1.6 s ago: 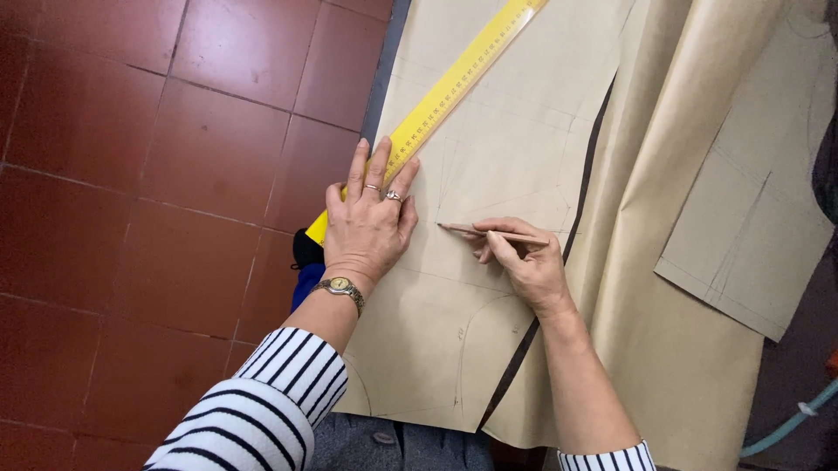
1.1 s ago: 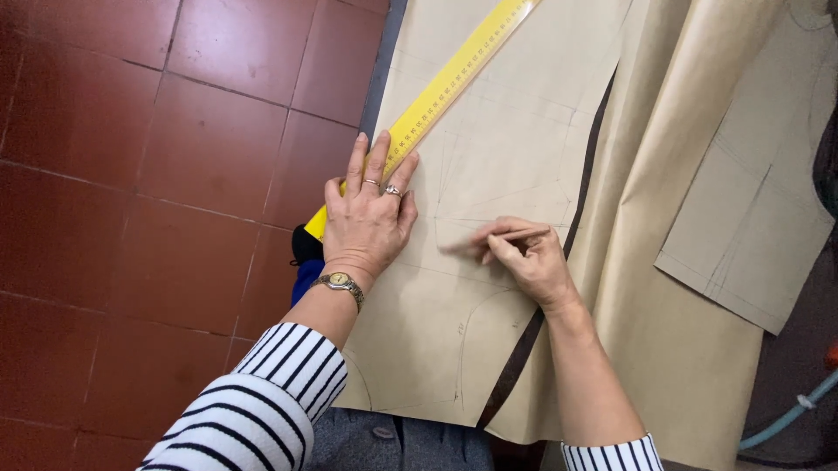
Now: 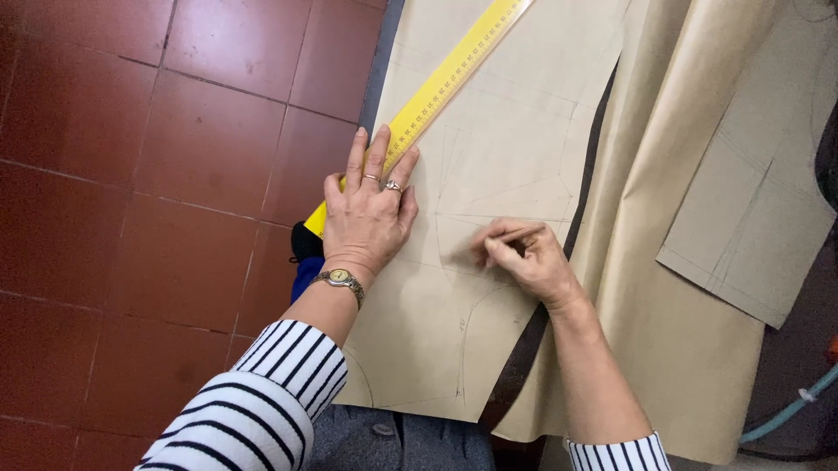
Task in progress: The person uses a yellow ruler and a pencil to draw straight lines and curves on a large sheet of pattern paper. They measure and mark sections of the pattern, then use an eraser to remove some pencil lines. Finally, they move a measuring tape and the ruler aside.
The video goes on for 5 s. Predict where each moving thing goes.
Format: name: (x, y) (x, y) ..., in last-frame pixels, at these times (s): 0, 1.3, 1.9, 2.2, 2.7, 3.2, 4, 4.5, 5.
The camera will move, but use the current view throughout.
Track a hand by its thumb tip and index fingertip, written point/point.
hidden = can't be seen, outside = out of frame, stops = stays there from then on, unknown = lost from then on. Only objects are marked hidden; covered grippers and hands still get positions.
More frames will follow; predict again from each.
wooden pencil: (500, 239) (494, 224) (493, 237) (501, 251) (495, 233) (491, 233) (495, 241) (499, 254) (498, 260)
right hand: (483, 241)/(470, 244) (488, 225)/(475, 219) (484, 236)/(469, 239) (488, 251)/(476, 260) (491, 233)/(476, 224) (485, 233)/(471, 224) (489, 240)/(473, 238) (486, 254)/(472, 263) (488, 260)/(476, 270)

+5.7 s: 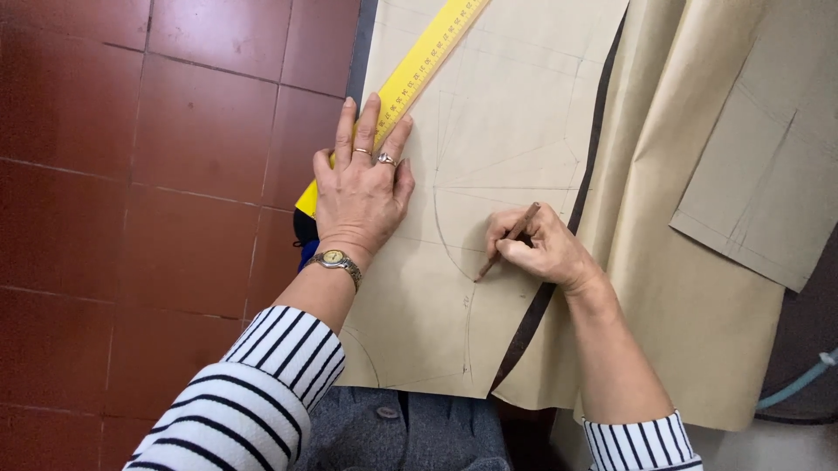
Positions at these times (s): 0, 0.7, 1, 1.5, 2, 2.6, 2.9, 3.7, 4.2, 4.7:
yellow ruler: (414, 71) (414, 71) (414, 71) (414, 71) (414, 71) (469, 6) outside outside outside outside
wooden pencil: (507, 242) (502, 232) (507, 239) (510, 245) (537, 260) (428, 321) (434, 325) (404, 345) (399, 322) (440, 234)
left hand: (404, 168)/(408, 123) (402, 168)/(406, 123) (403, 167)/(407, 122) (404, 166)/(408, 122) (405, 167)/(412, 119) (361, 179)/(392, 141) (350, 129)/(404, 110) (414, 32)/(439, 27) outside outside
right hand: (495, 245)/(489, 260) (490, 230)/(480, 243) (495, 242)/(488, 255) (497, 248)/(497, 263) (523, 254)/(519, 223) (406, 312)/(422, 288) (417, 316)/(430, 290) (416, 348)/(430, 335) (414, 314)/(419, 316) (445, 231)/(453, 214)

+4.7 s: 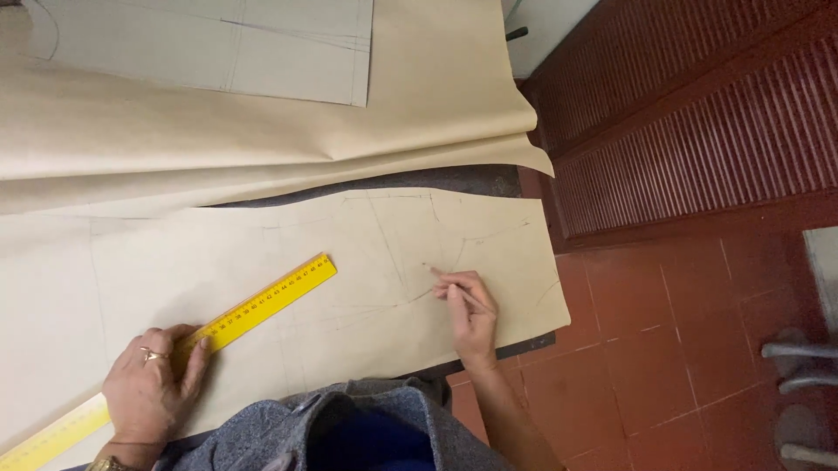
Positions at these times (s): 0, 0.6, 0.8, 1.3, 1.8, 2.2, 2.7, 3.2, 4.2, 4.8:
wooden pencil: (457, 289) (529, 263) (528, 264) (526, 265) (527, 263) (527, 263) (525, 263) (526, 262) (477, 284) (454, 320)
right hand: (453, 286)/(439, 283) (524, 257)/(517, 251) (524, 257)/(516, 250) (521, 258)/(515, 253) (523, 256)/(515, 245) (522, 256)/(514, 245) (523, 255)/(514, 246) (522, 254)/(514, 244) (467, 282)/(458, 277) (441, 312)/(431, 310)

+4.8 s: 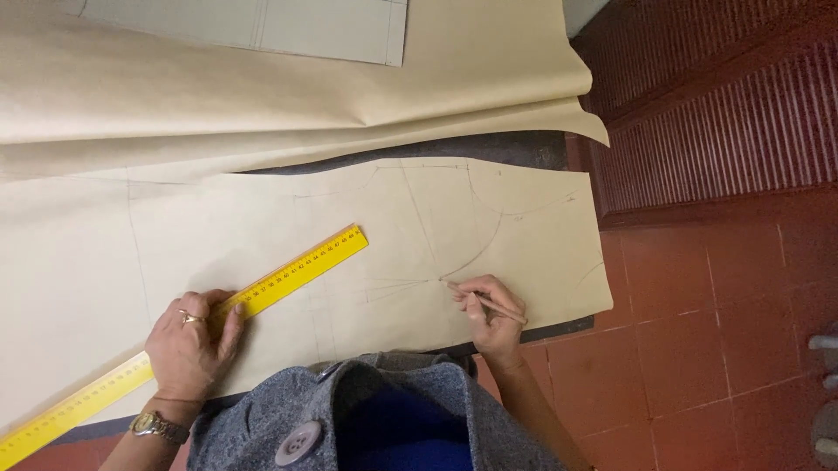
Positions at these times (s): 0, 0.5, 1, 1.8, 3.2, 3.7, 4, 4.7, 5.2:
yellow ruler: (187, 343) (189, 345) (245, 350) (243, 357) stops
wooden pencil: (484, 301) (480, 304) (490, 303) (481, 302) (500, 287) (519, 270) (493, 266) (485, 261) (485, 262)
left hand: (237, 305)/(224, 296) (240, 307)/(228, 293) (321, 329)/(345, 309) (332, 347)/(345, 311) (327, 349)/(340, 325) (332, 349)/(339, 327) (331, 348)/(339, 330) (333, 346)/(342, 327) (333, 347)/(343, 323)
right hand: (471, 292)/(460, 290) (466, 294)/(456, 292) (480, 293)/(464, 279) (469, 295)/(457, 282) (491, 279)/(480, 272) (509, 257)/(496, 260) (478, 261)/(469, 270) (469, 259)/(464, 268) (469, 258)/(462, 267)

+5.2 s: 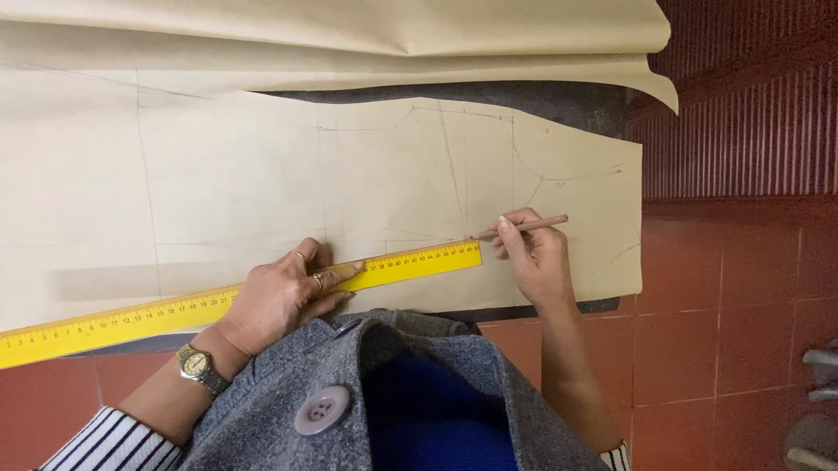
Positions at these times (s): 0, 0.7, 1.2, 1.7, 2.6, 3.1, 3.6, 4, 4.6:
yellow ruler: (257, 300) (255, 300) (256, 300) (257, 300) (257, 298) (258, 298) (250, 282) (255, 249) (259, 230)
wooden pencil: (520, 228) (517, 225) (508, 226) (507, 224) (460, 231) (423, 236) (544, 230) (506, 268) (502, 272)
left hand: (346, 297)/(358, 274) (343, 299)/(359, 271) (345, 297)/(358, 273) (345, 297)/(361, 269) (346, 296)/(358, 271) (344, 295)/(361, 269) (340, 294)/(355, 269) (345, 270)/(359, 246) (344, 258)/(359, 235)
right hand: (504, 221)/(493, 230) (500, 223)/(491, 232) (487, 223)/(480, 234) (487, 223)/(479, 234) (438, 230)/(431, 243) (405, 235)/(402, 245) (525, 215)/(508, 222) (498, 266)/(481, 248) (486, 264)/(478, 249)

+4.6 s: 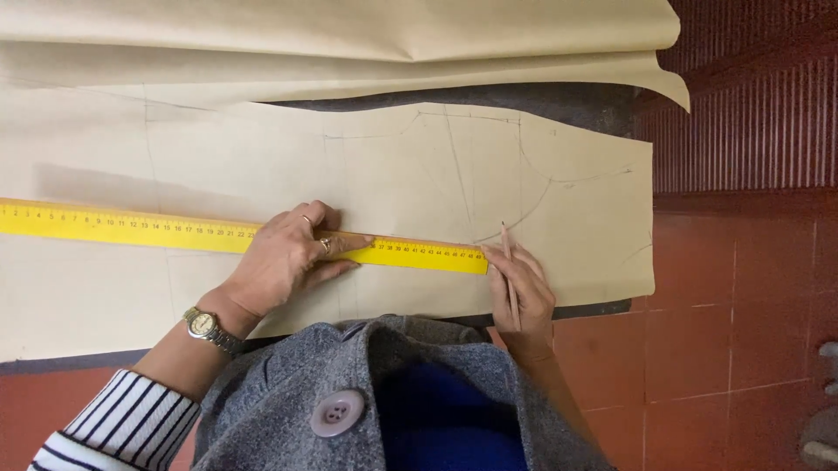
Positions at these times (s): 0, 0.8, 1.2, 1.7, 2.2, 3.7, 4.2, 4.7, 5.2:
yellow ruler: (266, 239) (268, 240) (269, 238) (267, 238) (267, 238) (265, 239) (264, 239) (266, 239) (260, 273)
wooden pencil: (511, 276) (511, 274) (513, 276) (512, 274) (535, 250) (445, 237) (430, 240) (493, 241) (583, 263)
left hand: (351, 264)/(365, 241) (353, 264)/(364, 239) (353, 264)/(365, 240) (352, 263)/(366, 240) (352, 264)/(366, 239) (350, 265)/(363, 243) (350, 264)/(363, 243) (353, 265)/(349, 252) (353, 306)/(366, 278)
right hand: (494, 268)/(485, 253) (495, 266)/(487, 253) (494, 266)/(487, 253) (494, 266)/(485, 253) (519, 242)/(501, 231) (420, 237)/(411, 239) (408, 239)/(400, 238) (465, 240)/(457, 246) (577, 248)/(559, 234)

